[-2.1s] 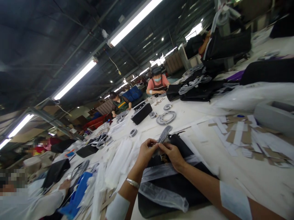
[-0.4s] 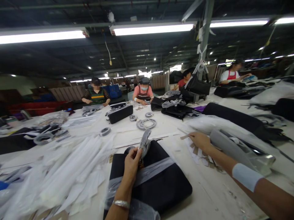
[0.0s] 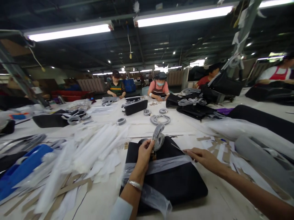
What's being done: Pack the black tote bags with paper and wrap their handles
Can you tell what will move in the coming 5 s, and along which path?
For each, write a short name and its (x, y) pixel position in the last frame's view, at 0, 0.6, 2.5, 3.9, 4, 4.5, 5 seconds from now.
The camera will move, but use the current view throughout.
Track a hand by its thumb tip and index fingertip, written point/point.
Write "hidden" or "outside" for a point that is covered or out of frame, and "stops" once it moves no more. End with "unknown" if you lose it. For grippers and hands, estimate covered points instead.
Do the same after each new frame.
coiled plastic-wrapped strap: (158, 137) (156, 136) (160, 136) (164, 135) (163, 134) (160, 137) (160, 137)
white and brown paper strip: (180, 149) (164, 141) (154, 142) (158, 139) (158, 141) (155, 143) (157, 144)
left hand: (155, 141)/(155, 141) (152, 140)/(154, 140) (161, 145)/(157, 141) (158, 152)/(156, 138) (158, 149)/(156, 137) (157, 144)/(153, 139) (160, 145)/(155, 141)
right hand: (187, 153)/(182, 152) (166, 141)/(165, 143) (153, 146)/(152, 144) (159, 144)/(158, 142) (160, 143)/(158, 141) (168, 141)/(165, 136) outside

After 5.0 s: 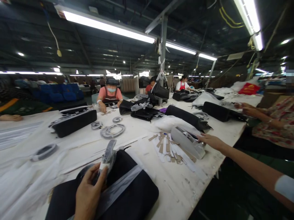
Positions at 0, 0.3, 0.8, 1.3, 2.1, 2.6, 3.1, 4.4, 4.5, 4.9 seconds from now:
coiled plastic-wrapped strap: (108, 156) (108, 156) (107, 156) (108, 157) (111, 153) (113, 153) (113, 153) (101, 141) (97, 146) (97, 146)
left hand: (108, 167)/(102, 163) (107, 167)/(101, 164) (107, 167)/(101, 163) (105, 168)/(102, 163) (105, 168)/(103, 164) (106, 168)/(106, 164) (105, 168)/(106, 164) (95, 137)/(96, 128) (93, 135)/(94, 127) (69, 200)/(68, 183)
right hand: (200, 134)/(202, 138) (199, 135)/(198, 138) (209, 148)/(210, 149) (178, 151)/(177, 153) (103, 166)/(110, 172) (108, 168)/(112, 175) (110, 165)/(110, 167) (125, 148)/(123, 145) (132, 151)/(130, 146) (141, 171)/(141, 157)

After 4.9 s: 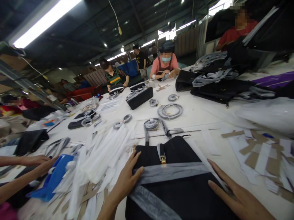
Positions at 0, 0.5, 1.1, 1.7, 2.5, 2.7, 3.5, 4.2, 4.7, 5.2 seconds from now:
black tote bag: (175, 180) (185, 201) stops
brown hang tag with string: hidden hidden hidden (131, 157) outside outside hidden hidden hidden (133, 166)
left hand: (143, 166)/(140, 152) (148, 189)/(142, 171) (131, 163)/(133, 157) (135, 144)/(134, 144) (132, 138)/(134, 125) (145, 146)/(146, 127) (151, 146)/(152, 146) (154, 150)/(155, 146) (139, 149)/(141, 142) (145, 150)/(144, 136)
right hand: (209, 180)/(208, 159) (225, 195)/(223, 164) (147, 167)/(145, 160) (149, 171)/(145, 163) (149, 160)/(149, 141) (147, 156)/(148, 136) (159, 145)/(161, 151) (154, 147)/(155, 152) (154, 146)/(151, 146) (152, 154)/(147, 144)

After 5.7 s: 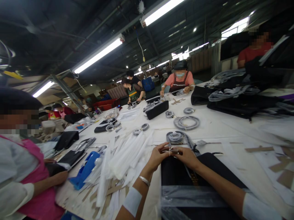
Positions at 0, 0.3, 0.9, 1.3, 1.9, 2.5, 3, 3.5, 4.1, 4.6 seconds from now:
black tote bag: (200, 191) (200, 191) (200, 191) (200, 191) (200, 191) (216, 215) (227, 213) (225, 217) (223, 218) (220, 217)
brown hang tag with string: (162, 154) (162, 155) (160, 157) (157, 172) (185, 167) stops
left hand: (173, 154)/(170, 143) (173, 157)/(175, 146) (158, 160)/(155, 149) (157, 175)/(155, 169) (154, 186)/(153, 177) (162, 195)/(161, 184) (164, 196)/(158, 178) (208, 198)/(211, 207) (194, 163)/(195, 162) (199, 166)/(199, 169)
right hand: (171, 153)/(169, 152) (172, 157)/(171, 157) (173, 153)/(172, 153) (174, 149)/(172, 147) (255, 189)/(247, 173) (263, 202)/(252, 194) (291, 211)/(280, 190) outside/(275, 203) outside/(277, 208) outside/(279, 211)

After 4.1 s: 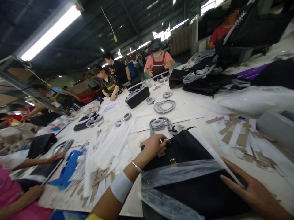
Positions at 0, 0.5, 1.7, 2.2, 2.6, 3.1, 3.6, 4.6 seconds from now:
black tote bag: (186, 174) (185, 174) (183, 169) (183, 176) stops
left hand: (166, 141)/(167, 140) (168, 143)/(168, 145) (166, 137)/(159, 122) (169, 148)/(165, 127) (165, 147)/(172, 144) (171, 175)/(174, 177) (170, 177)/(174, 174) (171, 180)/(171, 163)
right hand: (222, 174)/(218, 158) (222, 174)/(219, 160) (220, 169)/(218, 154) (169, 135)/(167, 132) (171, 154)/(167, 154) (178, 163)/(171, 165) (181, 166)/(174, 167) (196, 169)/(188, 153)

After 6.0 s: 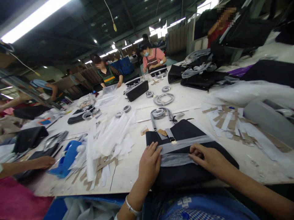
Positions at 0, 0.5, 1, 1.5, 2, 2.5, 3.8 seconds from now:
left hand: (159, 155)/(162, 146) (177, 147)/(181, 141) (185, 157)/(189, 152) (186, 157)/(190, 150) (189, 158)/(192, 155) (190, 157)/(190, 154) (187, 151)/(189, 150)
right hand: (190, 155)/(192, 155) (193, 149)/(191, 148) (200, 146)/(198, 144) (188, 149)/(191, 152) (196, 149)/(193, 146) (192, 153)/(194, 156) (197, 144)/(192, 146)

